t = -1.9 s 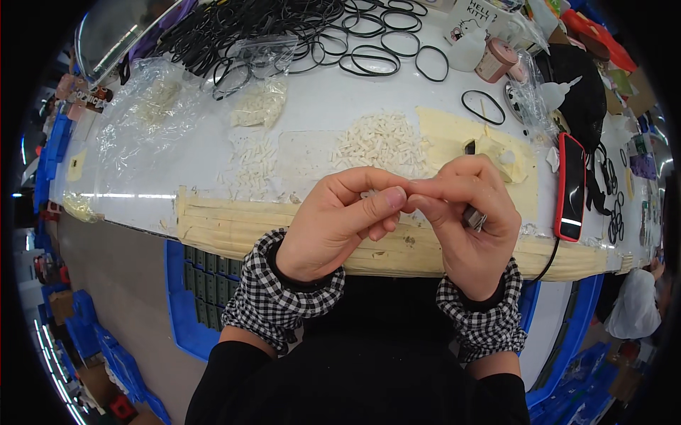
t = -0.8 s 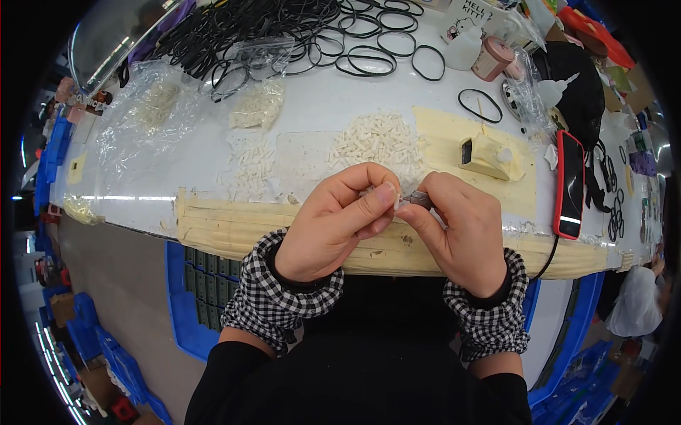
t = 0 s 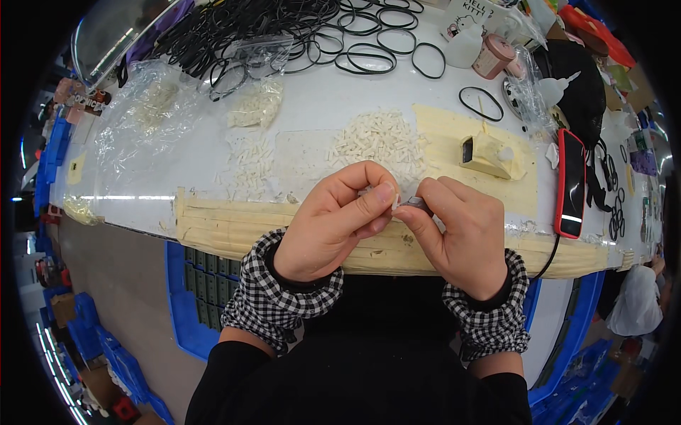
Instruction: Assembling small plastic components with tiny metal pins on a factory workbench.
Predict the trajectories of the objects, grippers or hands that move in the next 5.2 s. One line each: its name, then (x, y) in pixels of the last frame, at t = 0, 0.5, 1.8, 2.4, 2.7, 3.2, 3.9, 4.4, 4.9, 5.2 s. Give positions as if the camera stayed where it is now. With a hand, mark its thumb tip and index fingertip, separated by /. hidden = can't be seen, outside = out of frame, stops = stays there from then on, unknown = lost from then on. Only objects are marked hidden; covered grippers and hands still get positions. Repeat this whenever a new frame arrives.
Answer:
small metal blade tool: (416, 203) (429, 191) (406, 185) (420, 204) (427, 198) (414, 198) (414, 203) (449, 196) (444, 199) (435, 211)
handful of small white plastic pieces: hidden (354, 188) (349, 186) hidden hidden hidden hidden (361, 197) (370, 214) hidden
tiny white plastic piece: hidden hidden hidden (394, 186) (389, 195) (392, 201) (393, 204) hidden hidden hidden
tiny white plastic piece: hidden hidden hidden hidden hidden hidden hidden hidden (417, 185) (401, 189)
left hand: (385, 185)/(393, 195) (347, 160)/(366, 155) (342, 153)/(366, 148) (380, 174)/(389, 192) (379, 174)/(390, 189) (379, 176)/(388, 195) (381, 177)/(384, 200) (359, 159)/(381, 162) (383, 172)/(407, 181) (386, 181)/(398, 200)
right hand: (394, 213)/(429, 211) (422, 195)/(427, 186) (412, 191)/(418, 182) (404, 201)/(410, 183) (392, 215)/(416, 194) (390, 214)/(429, 203) (388, 217)/(429, 211) (433, 202)/(448, 196) (427, 197)/(432, 182) (412, 200)/(417, 184)

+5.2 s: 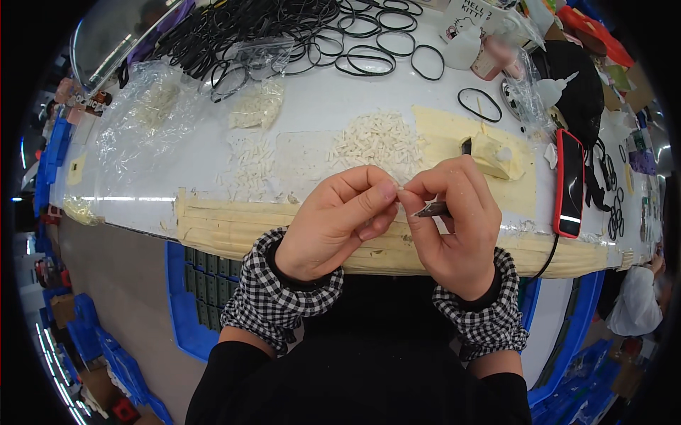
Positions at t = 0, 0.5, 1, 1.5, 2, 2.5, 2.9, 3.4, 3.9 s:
small metal blade tool: (433, 210) (433, 227) (415, 204) (415, 208) (455, 192) (445, 187) (465, 187) (462, 215) (424, 198)
tiny white plastic piece: (400, 189) (395, 198) (395, 207) (394, 209) (389, 200) hidden hidden hidden hidden
tiny white plastic piece: hidden hidden hidden hidden hidden hidden (441, 179) (407, 187) (403, 201)
left hand: (385, 181)/(397, 200) (378, 174)/(388, 197) (386, 185)/(389, 200) (383, 180)/(384, 204) (377, 175)/(382, 200) (366, 166)/(388, 172) (378, 171)/(401, 174) (389, 185)/(401, 189) (389, 183)/(399, 198)
right hand: (411, 200)/(415, 184) (400, 209)/(410, 198) (391, 220)/(424, 209) (395, 217)/(427, 211) (424, 201)/(451, 198) (439, 195)/(449, 186) (443, 187)/(449, 178) (421, 202)/(422, 181) (396, 214)/(433, 206)

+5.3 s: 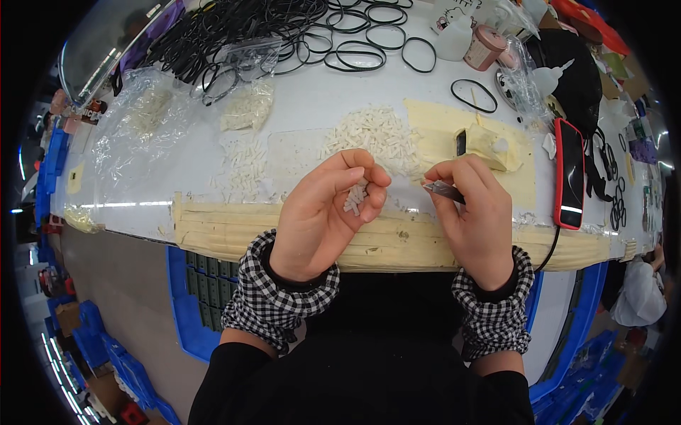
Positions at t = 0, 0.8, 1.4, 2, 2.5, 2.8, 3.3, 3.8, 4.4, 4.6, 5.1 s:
small metal blade tool: (444, 190) (437, 209) (426, 233) (408, 193) (407, 198) (408, 195) (418, 196) (420, 188) (423, 207) (434, 210) (413, 184)
handful of small white plastic pieces: (355, 197) hidden hidden hidden hidden hidden (339, 181) (350, 193) hidden hidden hidden
tiny white plastic piece: (424, 181) (392, 185) (386, 198) (386, 198) (386, 198) (387, 199) hidden hidden hidden hidden hidden
tiny white plastic piece: hidden hidden hidden hidden hidden hidden hidden (399, 182) (387, 182) (388, 181) (386, 188)
left hand: (354, 169)/(371, 165) (375, 180)/(394, 196) (378, 174)/(387, 188) unknown
right hand: (438, 194)/(439, 179) (409, 200)/(409, 186) (395, 206)/(405, 196) (386, 205)/(423, 196) (381, 212)/(420, 206) (383, 209)/(422, 205) (405, 201)/(416, 193) (407, 189)/(409, 179) (404, 196)/(389, 167) (408, 195)/(390, 163) (382, 201)/(417, 187)

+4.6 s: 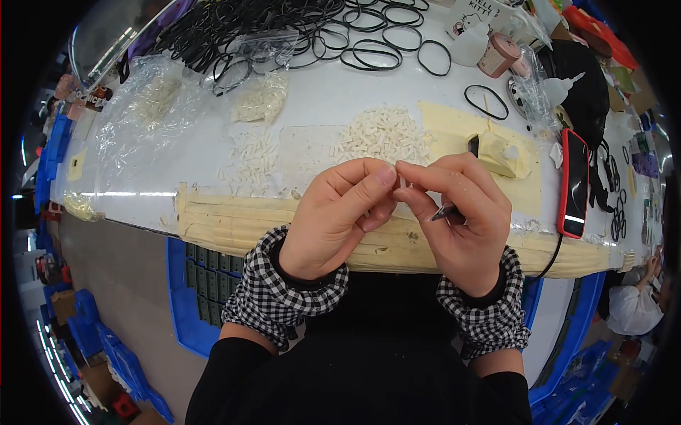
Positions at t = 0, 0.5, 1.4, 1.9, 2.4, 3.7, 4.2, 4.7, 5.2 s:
small metal blade tool: (447, 212) (426, 186) (421, 196) (418, 182) (443, 182) (421, 189) stops
left hand: (382, 170)/(406, 180) (384, 170)/(395, 184) (383, 177)/(390, 188) (334, 152)/(360, 152) (336, 148)/(358, 154) (386, 168)/(397, 184) (388, 172)/(397, 186) (388, 171)/(397, 189) (389, 173)/(394, 192)
right hand: (421, 197)/(406, 164) (395, 202)/(429, 189) (401, 205)/(440, 203) (420, 189)/(420, 178) (430, 189)/(437, 180) (395, 202)/(432, 196) (395, 206)/(432, 203) stops

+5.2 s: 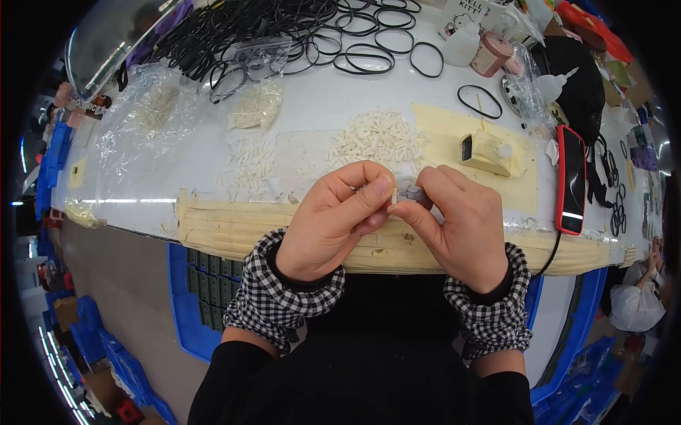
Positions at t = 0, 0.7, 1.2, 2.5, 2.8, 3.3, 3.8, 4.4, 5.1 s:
small metal blade tool: (415, 193) (429, 186) (449, 189) (430, 199) (420, 193) (414, 197) (414, 196) (456, 200) (463, 209)
handful of small white plastic pieces: hidden (356, 190) (361, 202) hidden hidden hidden hidden (252, 146) hidden
left hand: (381, 176)/(388, 194) (350, 160)/(371, 157) (370, 163)/(390, 162) (375, 172)/(388, 189) (380, 175)/(393, 192) (384, 179)/(393, 199) (382, 181)/(390, 201) (274, 133)/(279, 139) (220, 126)/(241, 124)
right hand: (390, 207)/(428, 204) (427, 194)/(431, 184) (439, 182)/(428, 162) (379, 214)/(405, 184) (388, 211)/(426, 197) (391, 213)/(429, 205) (390, 213)/(433, 205) (423, 210)/(462, 214) (437, 214)/(469, 220)

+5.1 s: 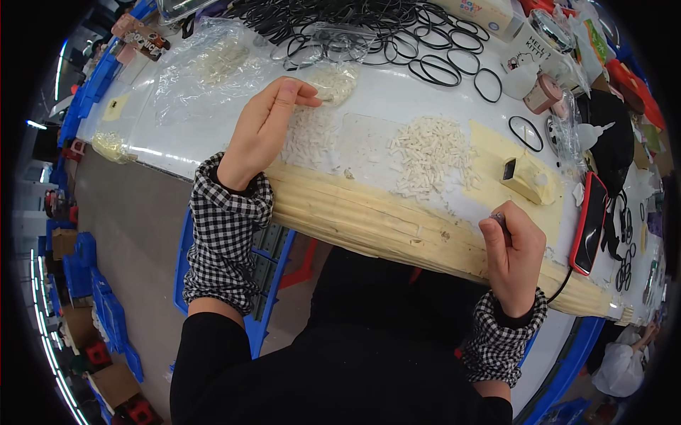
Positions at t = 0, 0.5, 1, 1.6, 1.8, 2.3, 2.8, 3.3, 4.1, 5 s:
small metal blade tool: (498, 220) (499, 230) (500, 227) (498, 227) (489, 223) (458, 207) (454, 206) (452, 210) (445, 190) (491, 200)
tiny white plastic piece: hidden hidden hidden hidden hidden (438, 202) (437, 204) (436, 207) (414, 169) hidden
left hand: (295, 89)/(313, 93) (369, 174)/(370, 166) (418, 227)/(417, 215) (420, 229)/(417, 219) (434, 214)/(428, 210) (430, 190)/(433, 180) unknown
right hand: (477, 218)/(500, 232) (476, 225)/(497, 236) (477, 223)/(496, 236) (474, 225)/(494, 234) (459, 234)/(487, 231) (435, 215)/(466, 217) (432, 216)/(464, 216) (430, 218)/(461, 217) (442, 196)/(450, 188) (455, 186)/(459, 174)

